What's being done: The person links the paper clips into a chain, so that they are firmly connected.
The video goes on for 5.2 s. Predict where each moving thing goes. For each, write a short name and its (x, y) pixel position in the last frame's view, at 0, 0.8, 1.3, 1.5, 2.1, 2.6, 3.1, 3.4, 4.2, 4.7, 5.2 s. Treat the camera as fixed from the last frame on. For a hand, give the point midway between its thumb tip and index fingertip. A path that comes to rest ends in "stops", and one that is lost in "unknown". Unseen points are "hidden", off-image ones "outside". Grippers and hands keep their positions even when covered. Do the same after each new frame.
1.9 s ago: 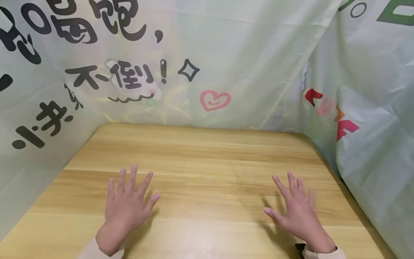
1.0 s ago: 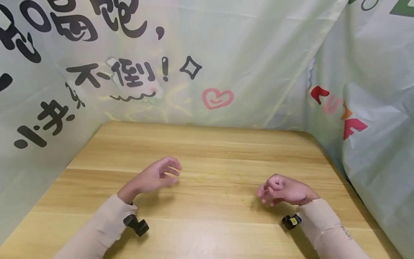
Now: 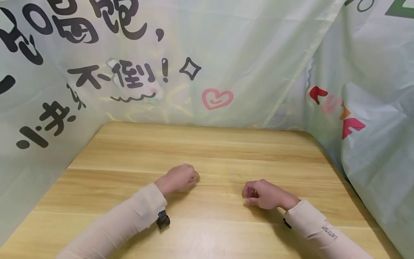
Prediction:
yellow paper clip: (199, 179) (199, 181) (200, 180) (200, 179) (200, 178) (201, 177) (204, 175) (207, 172) (209, 172) stops
yellow paper clip: (245, 202) (244, 202) (243, 203) (242, 199) (241, 195) (237, 186) (232, 178) (229, 175) (223, 172) (220, 170) (217, 166)
left hand: (200, 184) (201, 186) (201, 185) (198, 184) (201, 183) (203, 178) (206, 177) (210, 174) (211, 173) (212, 173) (212, 170)
right hand: (248, 200) (250, 205) (250, 205) (252, 205) (249, 198) (242, 188) (234, 179) (232, 176) (227, 174) (225, 173) (223, 168)

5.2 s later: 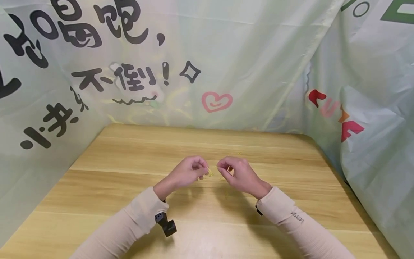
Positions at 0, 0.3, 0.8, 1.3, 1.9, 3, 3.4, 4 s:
right hand: (221, 170) (220, 169) (220, 170) (220, 171) (223, 168) (219, 171) (222, 174) (226, 189)

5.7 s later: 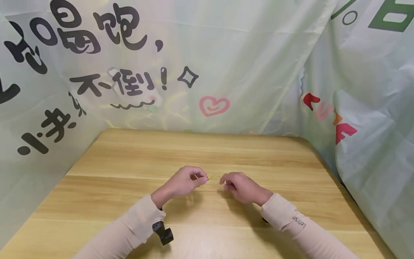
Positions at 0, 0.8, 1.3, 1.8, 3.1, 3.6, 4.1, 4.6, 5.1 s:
yellow paper clip: (224, 184) (225, 181) (223, 178) (221, 176) (225, 177) (224, 176) (222, 176) (223, 174) (222, 173)
right hand: (226, 186) (230, 184) (227, 181) (226, 177) (230, 177) (229, 176) (227, 176) (227, 176) (225, 172)

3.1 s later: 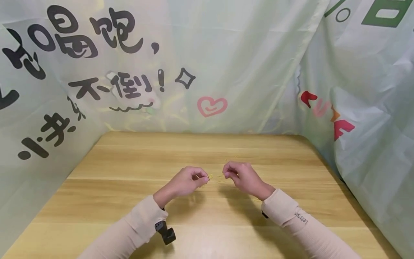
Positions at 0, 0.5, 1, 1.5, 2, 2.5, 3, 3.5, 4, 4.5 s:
right hand: (228, 176) (227, 175) (225, 175) (226, 175) (224, 172) (221, 174) stops

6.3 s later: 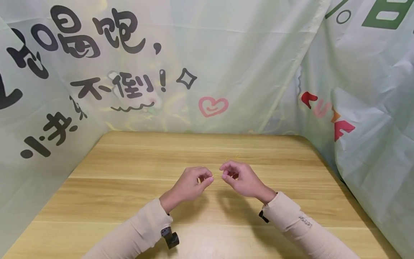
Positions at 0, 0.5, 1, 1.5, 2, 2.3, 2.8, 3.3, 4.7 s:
yellow paper clip: hidden hidden (244, 190) (244, 190) (244, 190) (244, 189) (244, 189) (241, 186) (229, 175)
right hand: (224, 175) (234, 176) (244, 178) (243, 184) (244, 189) (247, 191) (248, 191) (246, 186) (230, 178)

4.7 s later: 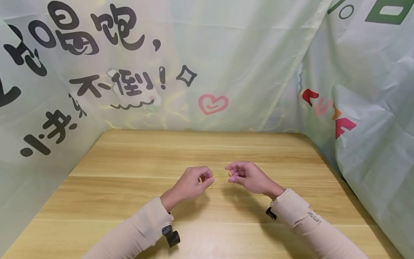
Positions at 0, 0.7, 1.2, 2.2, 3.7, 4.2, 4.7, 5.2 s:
yellow paper clip: (215, 178) (216, 178) (217, 177) (215, 178) (216, 183) (213, 187) stops
yellow paper clip: (229, 173) (223, 172) (221, 173) (223, 173) (221, 172) (217, 178) stops
right hand: (230, 176) (226, 174) (224, 175) (227, 175) (226, 171) (239, 174) (241, 179) (246, 181)

